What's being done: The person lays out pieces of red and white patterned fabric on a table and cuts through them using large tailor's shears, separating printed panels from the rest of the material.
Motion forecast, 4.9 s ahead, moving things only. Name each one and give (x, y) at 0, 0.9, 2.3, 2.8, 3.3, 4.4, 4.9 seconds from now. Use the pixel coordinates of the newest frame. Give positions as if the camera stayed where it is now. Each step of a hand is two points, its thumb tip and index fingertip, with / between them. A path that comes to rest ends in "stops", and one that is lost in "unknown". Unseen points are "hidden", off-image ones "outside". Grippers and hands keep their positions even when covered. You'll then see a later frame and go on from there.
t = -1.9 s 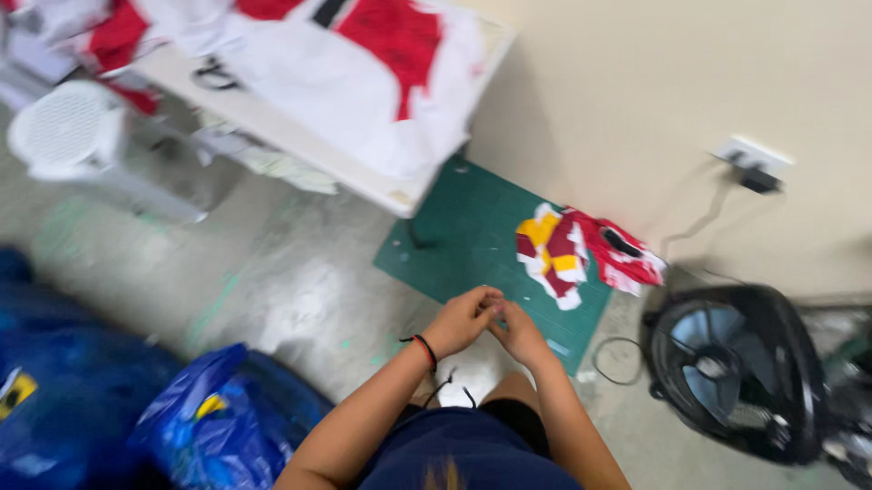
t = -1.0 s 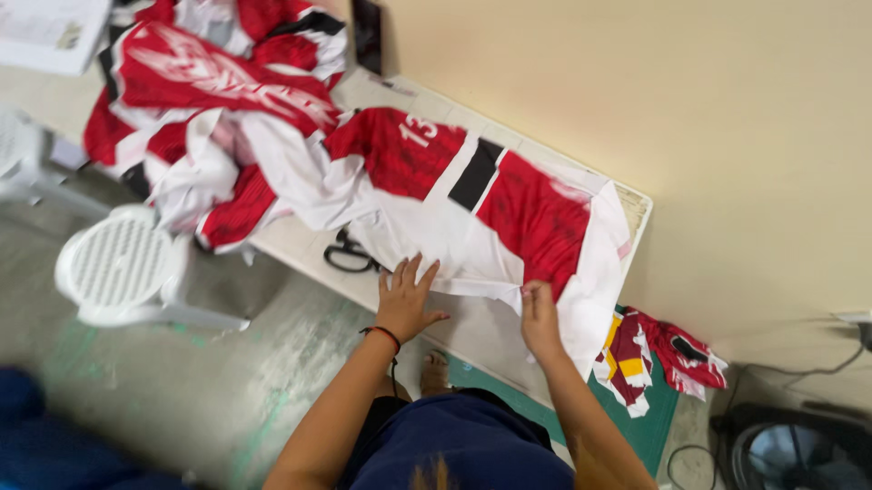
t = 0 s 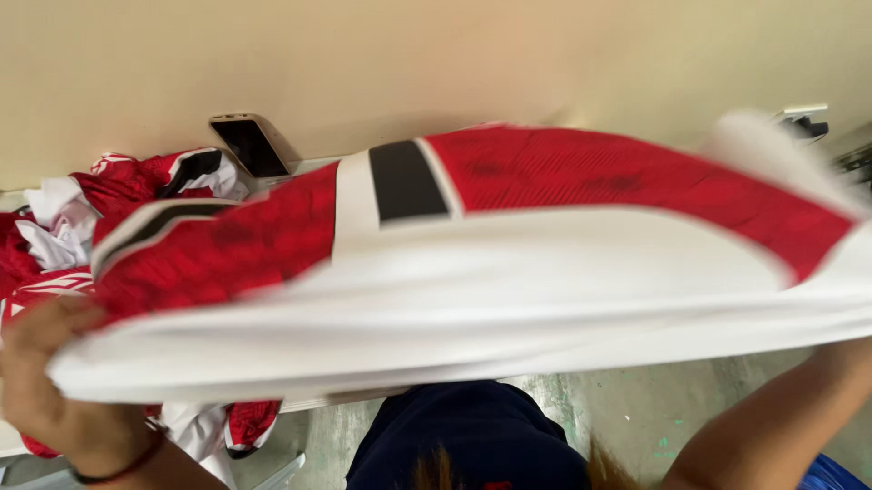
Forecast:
long red and white printed fabric sheet: (395, 245) (413, 247) (493, 203) (421, 242) (399, 269) (322, 278) (344, 203)
left hand: (93, 342)/(95, 327) (309, 381)/(311, 362) (170, 260)/(171, 250) (220, 353)/(221, 339) (249, 403)/(244, 382) (367, 368)/(368, 344) (104, 230)/(90, 202)

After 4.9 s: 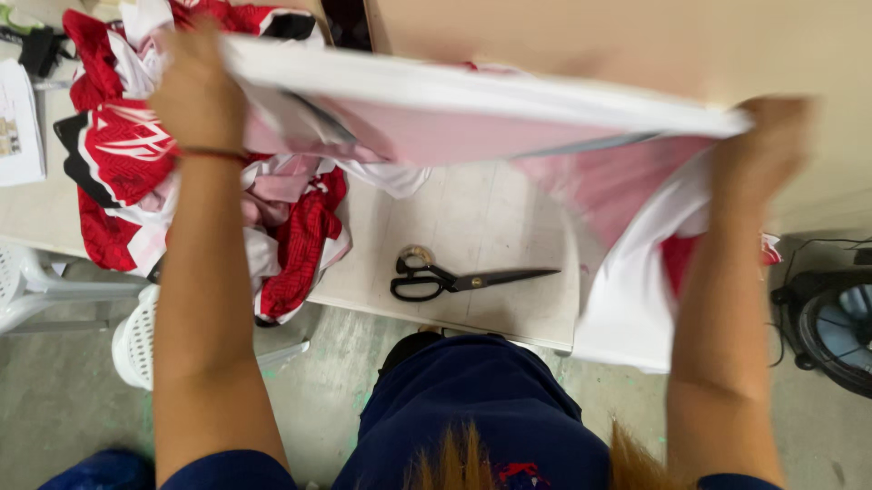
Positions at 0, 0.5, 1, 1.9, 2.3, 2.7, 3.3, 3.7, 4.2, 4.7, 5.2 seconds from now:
large black tailor's shears: (456, 282) (456, 282) (456, 282) (483, 332) (483, 386) (509, 352) (512, 343) (517, 328) (521, 315) (530, 303) (531, 295)
long red and white printed fabric sheet: (450, 122) (460, 128) (492, 172) (494, 180) (480, 180) stops
left hand: (202, 61)/(198, 26) (125, 115)/(123, 106) (290, 183)/(290, 151) (461, 347)/(456, 336) (474, 435)/(466, 411) (511, 407)/(503, 385) (511, 399)/(501, 381) (519, 386)/(512, 368) (526, 370)/(519, 359) (539, 359)/(530, 350) (542, 356)/(528, 346)
right hand: (748, 132)/(744, 113) (789, 270)/(791, 272) (621, 320)/(622, 297) (578, 294)/(575, 279) (574, 288)/(578, 285) (545, 319)/(569, 258) (545, 330)/(571, 262) (546, 338)/(570, 268) (544, 345)/(564, 279) (549, 350)/(566, 287) (555, 356)/(565, 301)

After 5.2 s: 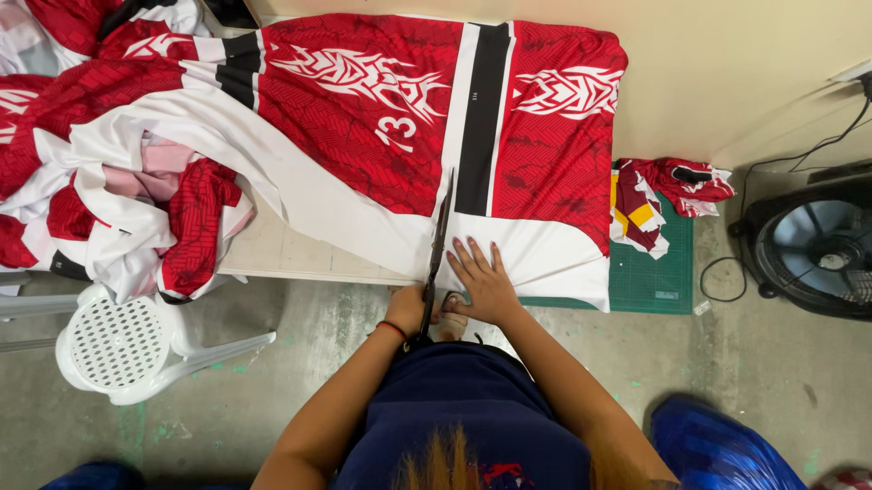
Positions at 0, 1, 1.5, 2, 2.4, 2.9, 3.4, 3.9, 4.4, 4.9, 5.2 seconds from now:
large black tailor's shears: (436, 256) (452, 227) (450, 220) (452, 213) (458, 200) (457, 205) (457, 214) (466, 211) (466, 208) (468, 190) (470, 180)
left hand: (439, 311)/(428, 305) (456, 273)/(454, 275) (451, 276)/(445, 267) (452, 262)/(447, 261) (462, 246)/(457, 246) (464, 251)/(459, 252) (467, 262)/(464, 254) (474, 254)/(473, 251) (477, 250)/(475, 250) (482, 234)/(481, 234) (484, 225)/(482, 228)
right hand: (446, 308)/(450, 252) (454, 251)/(477, 197) (456, 268)/(474, 215) (470, 275)/(481, 227) (474, 225)/(495, 170) (479, 256)/(497, 199) (499, 221)/(509, 182) (496, 232)/(521, 175) (498, 250)/(521, 192) (501, 259)/(524, 202) (505, 268)/(527, 212)

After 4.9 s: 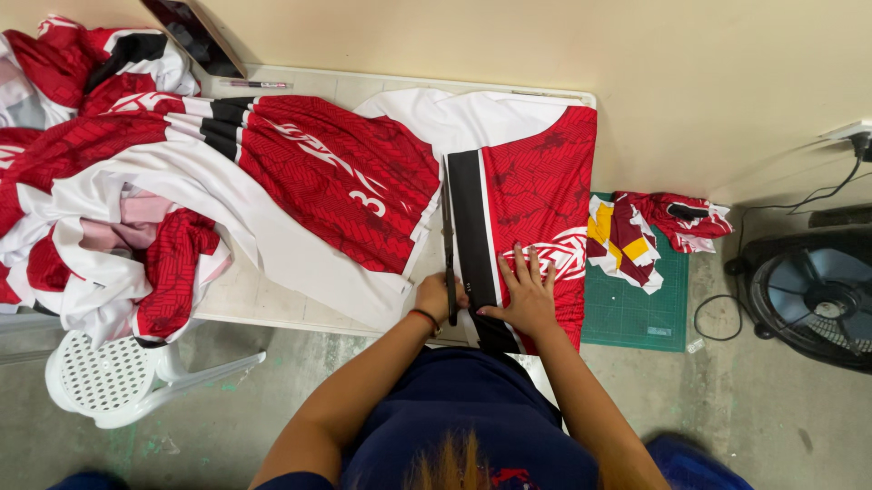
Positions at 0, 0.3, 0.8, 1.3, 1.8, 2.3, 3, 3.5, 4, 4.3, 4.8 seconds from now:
large black tailor's shears: (448, 241) (451, 227) (454, 212) (454, 197) (452, 177) (453, 158) (452, 195) (474, 184) (497, 233) (489, 244) (454, 256)
red and white fabric panel with black stripe: hidden hidden hidden hidden hidden hidden (540, 222) (560, 231) (703, 271) (769, 267) (650, 274)
left hand: (461, 287)/(461, 285) (465, 275)/(463, 276) (464, 262)/(465, 261) (462, 251)/(462, 250) (454, 228)/(455, 228) (452, 206)/(453, 208) (452, 244)/(452, 237) (457, 232)/(459, 233) (463, 284)/(461, 274) (458, 294)/(457, 286) (432, 293)/(422, 275)
right hand: (479, 314)/(503, 256) (483, 323)/(506, 266) (483, 326)/(507, 269) (492, 326)/(522, 280) (497, 327)/(523, 288) (498, 328)/(523, 291) (598, 285)/(594, 275) (607, 295)/(606, 289) (792, 250)/(797, 246) (735, 216)/(731, 216) (416, 246)/(408, 233)

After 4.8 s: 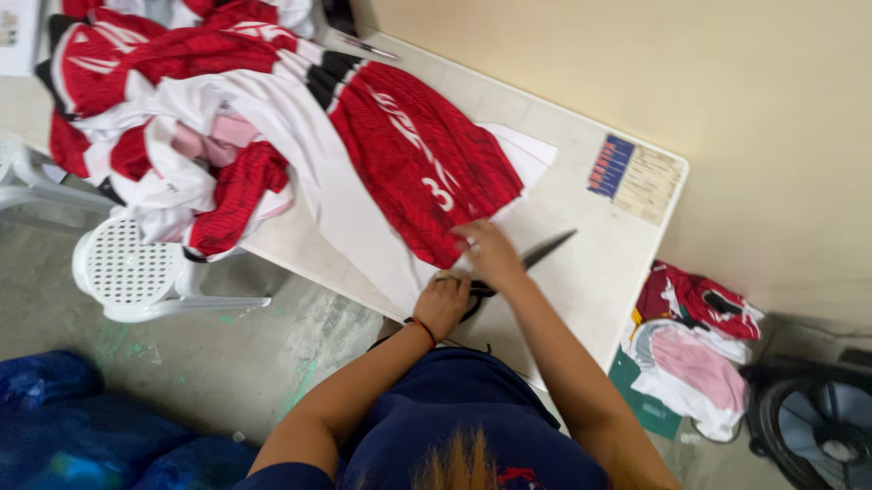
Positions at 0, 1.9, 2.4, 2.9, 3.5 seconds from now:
large black tailor's shears: (507, 269) (435, 233) stops
long red and white printed fabric sheet: (375, 157) (506, 95) (450, 154) (454, 128) (430, 152)
left hand: (466, 296)/(462, 276) (295, 79)/(266, 57) (159, 55)/(179, 63) (295, 99)/(318, 107) (350, 120)/(351, 129)

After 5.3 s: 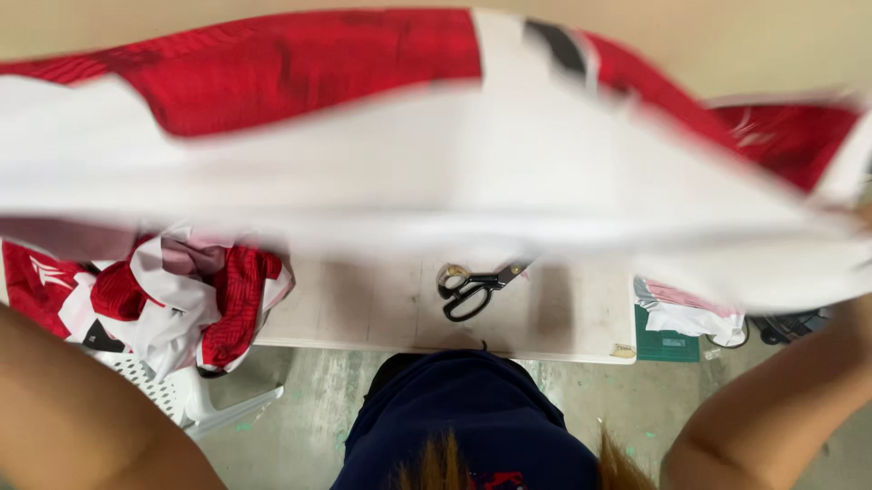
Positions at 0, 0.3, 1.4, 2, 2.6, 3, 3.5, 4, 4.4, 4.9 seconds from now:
large black tailor's shears: (484, 286) hidden hidden (519, 282) (458, 327) (440, 365) (448, 364) (456, 342) (460, 330) (461, 317)
long red and white printed fabric sheet: (422, 150) (390, 188) (390, 197) (385, 187) stops
left hand: (17, 178)/(46, 172) (53, 220)/(70, 221) (519, 291)/(517, 283) (480, 295)/(487, 270) (437, 358)/(430, 349) (431, 421)/(424, 386) (443, 401)/(439, 388) (448, 382)/(444, 370) (452, 366)/(443, 357) (449, 358)/(442, 348)
right hand: (796, 287)/(796, 257) (637, 338)/(618, 309) (556, 305)/(546, 287) (595, 210)/(606, 177) (490, 248)/(491, 209) (470, 257)/(469, 227) (469, 274)/(473, 232) (470, 290)/(477, 240) (469, 307)/(474, 255) (470, 317)/(471, 270)

